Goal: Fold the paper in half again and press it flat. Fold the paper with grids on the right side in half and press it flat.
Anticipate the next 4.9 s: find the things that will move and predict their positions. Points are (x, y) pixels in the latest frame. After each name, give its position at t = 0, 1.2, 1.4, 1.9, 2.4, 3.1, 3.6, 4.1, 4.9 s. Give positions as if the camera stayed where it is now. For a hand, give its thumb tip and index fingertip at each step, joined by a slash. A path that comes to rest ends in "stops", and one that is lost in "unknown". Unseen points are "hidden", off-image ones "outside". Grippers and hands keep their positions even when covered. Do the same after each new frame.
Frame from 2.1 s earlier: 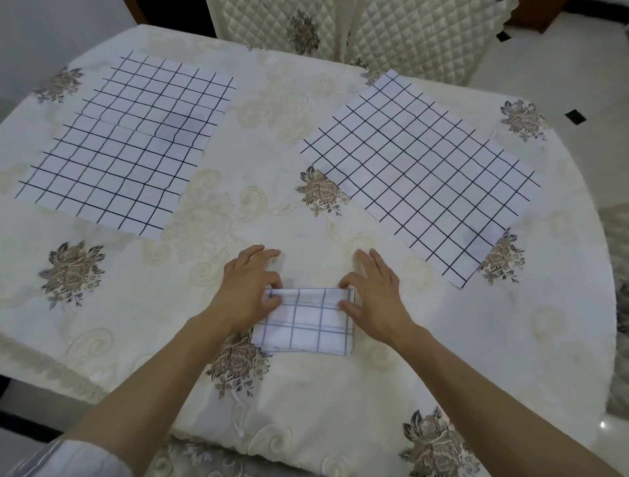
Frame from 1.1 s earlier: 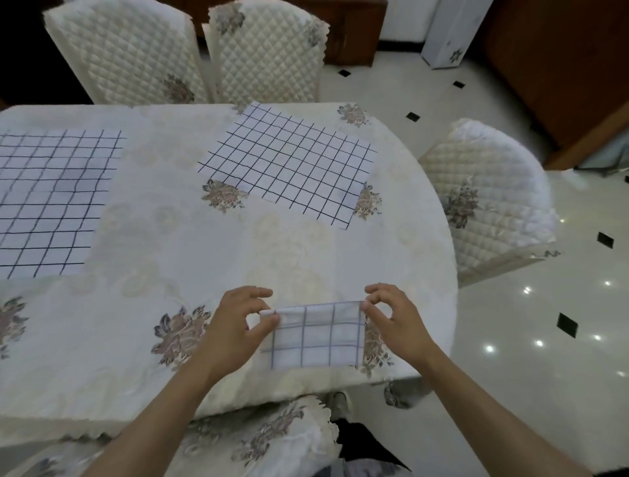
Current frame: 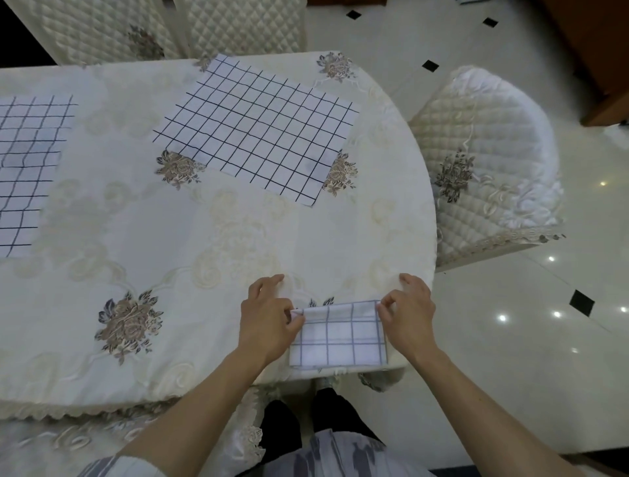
left hand: (298, 316)/(289, 328) (328, 343)/(317, 297) (313, 333)/(298, 290) (296, 270)/(273, 235) (331, 250)/(307, 218) (441, 196)/(405, 178) (399, 172)/(366, 165) (378, 169)/(354, 161) (334, 218)/(303, 197)
right hand: (381, 304)/(383, 311) (362, 333)/(373, 288) (373, 330)/(385, 284) (375, 282)/(389, 243) (421, 265)/(435, 225) (522, 182)/(513, 145) (464, 124)/(450, 96) (438, 90)/(419, 72) (380, 112)/(362, 100)

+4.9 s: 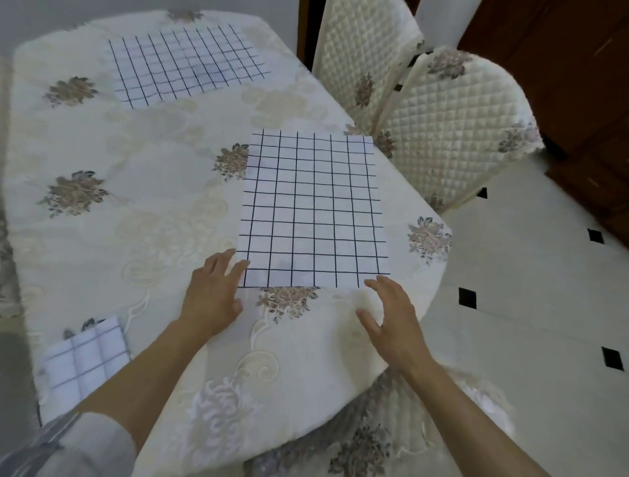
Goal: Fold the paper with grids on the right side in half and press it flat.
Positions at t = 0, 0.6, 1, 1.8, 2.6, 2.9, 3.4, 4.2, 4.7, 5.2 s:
white paper with black grid: (313, 205) (315, 206) (309, 214) (292, 252) (300, 323) (302, 361) (299, 374) (293, 327) (296, 315) (293, 312)
left hand: (231, 316)/(240, 274) (247, 286)/(249, 280) (250, 283)/(250, 285) (207, 330)/(211, 330) (180, 429)/(177, 438) outside outside (191, 308)/(188, 311) (214, 278)/(211, 277) (217, 264)/(214, 266)
right hand: (360, 307)/(367, 281) (342, 299)/(348, 271) (340, 302)/(337, 287) (380, 329)/(379, 329) (402, 413)/(402, 421) (417, 450)/(418, 458) (417, 449)/(416, 457) (388, 314)/(382, 320) (377, 283)/(374, 286) (364, 268)/(366, 276)

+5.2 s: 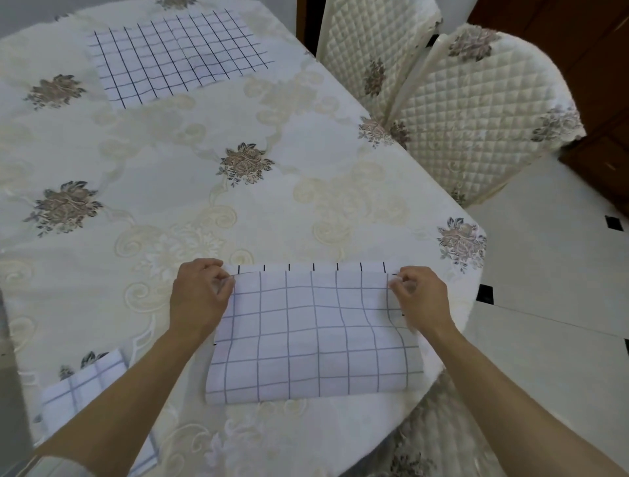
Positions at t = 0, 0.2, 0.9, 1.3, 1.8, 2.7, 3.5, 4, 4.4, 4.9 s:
left hand: (229, 282)/(226, 284) (233, 274)/(229, 276) (234, 266)/(228, 267) (244, 282)/(228, 266) (314, 378)/(292, 337) (263, 396)/(251, 360) (221, 408)/(211, 368) (217, 407)/(210, 371) (208, 396)/(211, 355) (203, 417)/(222, 380)
right hand: (396, 281)/(398, 291) (396, 276)/(400, 285) (392, 270)/(393, 270) (379, 285)/(390, 265) (319, 373)/(333, 320) (396, 379)/(400, 337) (429, 381)/(412, 333) (296, 422)/(306, 379) (302, 426)/(311, 386) (295, 418)/(307, 390)

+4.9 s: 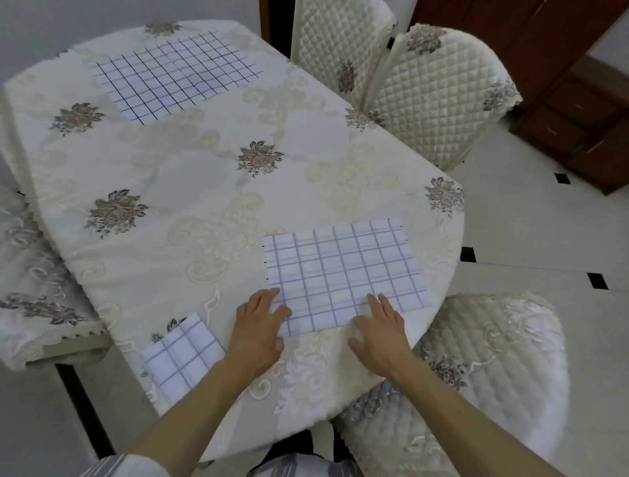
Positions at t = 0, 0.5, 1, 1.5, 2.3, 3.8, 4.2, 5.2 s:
white paper with black grid: (344, 276) (344, 275) (343, 270) (348, 272) (358, 279) (331, 230) (312, 135) (304, 278)
left hand: (275, 351)/(285, 321) (273, 351)/(282, 331) (287, 330)/(286, 323) (325, 311)/(320, 310) (291, 285)/(289, 286) (278, 167)/(272, 164) (264, 50)/(255, 46) (260, 317)/(258, 316)
right hand: (349, 334)/(352, 318) (340, 332)/(344, 320) (342, 339)/(347, 318) (345, 315)/(343, 313) (375, 316)/(379, 311) (388, 201)/(390, 203) (427, 88)/(429, 87) (363, 314)/(363, 316)

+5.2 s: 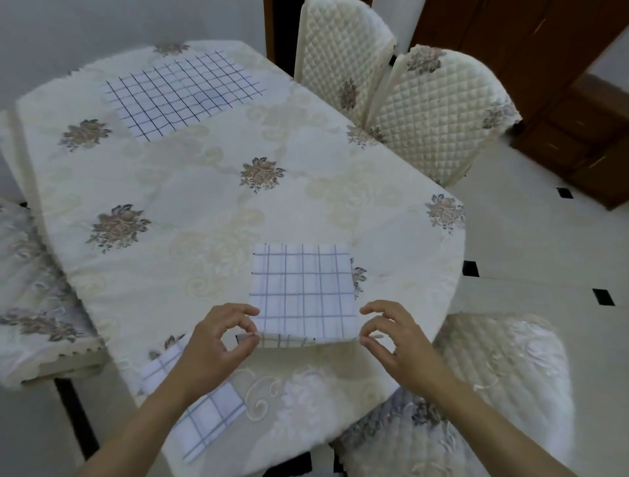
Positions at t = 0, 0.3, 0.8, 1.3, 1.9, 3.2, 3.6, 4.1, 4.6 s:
white paper with black grid: (303, 297) (303, 298) (304, 293) (301, 283) stops
left hand: (258, 338)/(255, 337) (258, 331)/(256, 331) (255, 314)/(255, 314) (256, 263)/(253, 261) (266, 242)/(264, 241) (264, 249)/(259, 252) (264, 253)/(261, 246) (317, 308)/(306, 279) (284, 316)/(276, 289)
right hand: (361, 336)/(362, 338) (352, 351)/(355, 320) (351, 345)/(349, 317) (353, 319)/(355, 324) (354, 305)/(353, 318) (351, 306)/(356, 317) (351, 307)/(359, 296) (333, 316)/(339, 296) (345, 317)/(343, 295)

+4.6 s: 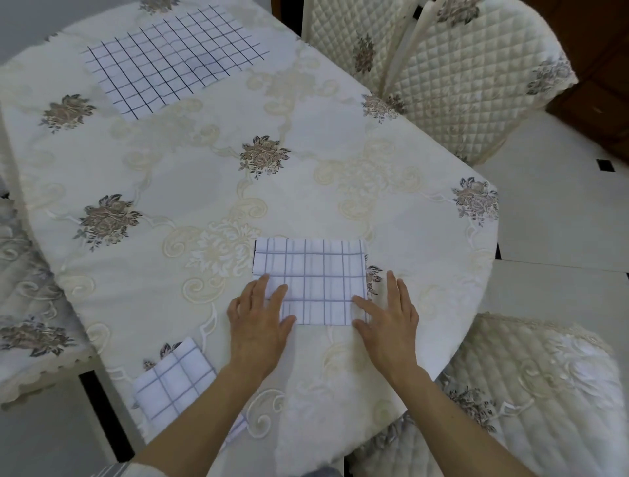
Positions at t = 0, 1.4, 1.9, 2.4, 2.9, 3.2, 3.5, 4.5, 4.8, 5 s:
white paper with black grid: (310, 281) (309, 281) (309, 281) (309, 281) (309, 281) (310, 280) (311, 280) (315, 303) (330, 281) (347, 260)
left hand: (288, 320)/(279, 291) (295, 333)/(298, 314) (323, 330)/(328, 312) (336, 329)/(335, 316) (327, 332)/(332, 324) (332, 328)/(334, 320) (327, 312)/(326, 310) (283, 304)/(277, 300) (290, 263)/(288, 259) (290, 248)/(290, 244)
right hand: (356, 322)/(355, 299) (345, 330)/(346, 307) (349, 324)/(347, 306) (357, 328)/(348, 309) (365, 331)/(358, 312) (362, 333)/(359, 312) (362, 318)/(360, 313) (354, 317)/(359, 315) (384, 284)/(385, 281) (407, 264)/(404, 259)

